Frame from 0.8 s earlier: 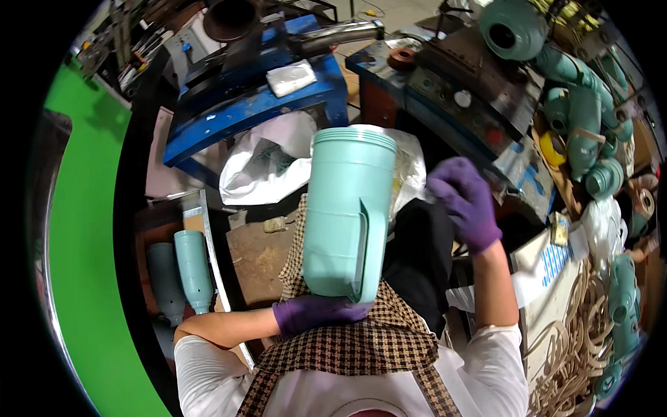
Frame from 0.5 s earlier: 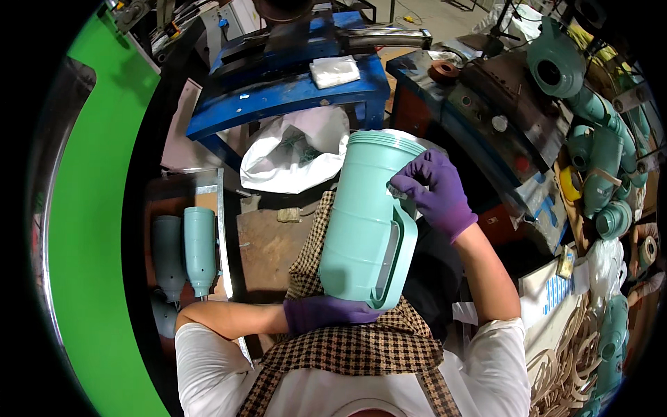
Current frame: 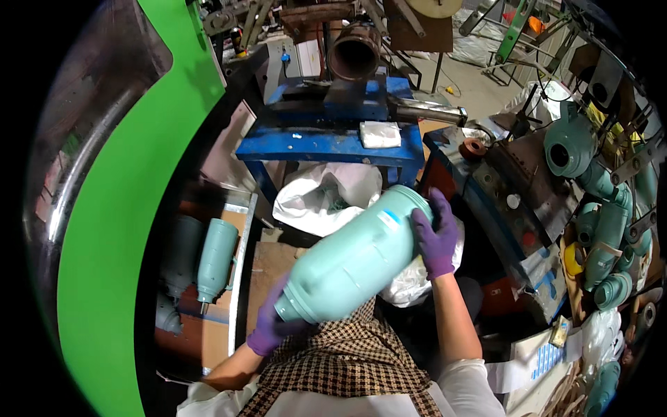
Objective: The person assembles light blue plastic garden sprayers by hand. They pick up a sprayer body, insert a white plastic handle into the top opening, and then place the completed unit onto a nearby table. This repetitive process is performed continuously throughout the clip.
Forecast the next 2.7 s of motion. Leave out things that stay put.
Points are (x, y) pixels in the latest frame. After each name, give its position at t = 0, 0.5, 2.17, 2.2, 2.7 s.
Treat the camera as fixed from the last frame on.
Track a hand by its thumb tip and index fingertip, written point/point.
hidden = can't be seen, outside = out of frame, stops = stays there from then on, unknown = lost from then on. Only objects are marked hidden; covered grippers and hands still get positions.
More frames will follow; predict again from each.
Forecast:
light blue plastic body with side grip: (352, 257) (360, 61) (316, 66) stops
light blue plastic body with printed logo: (569, 146) (569, 146) (398, 222) (405, 229) (404, 296)
left hand: (300, 320)/(282, 276) (346, 118)/(363, 81) (470, 171)/(472, 147) (470, 172)/(470, 149) (439, 206)/(459, 217)
right hand: (414, 214)/(431, 195) (403, 285)/(405, 274) outside outside (501, 243)/(486, 234)

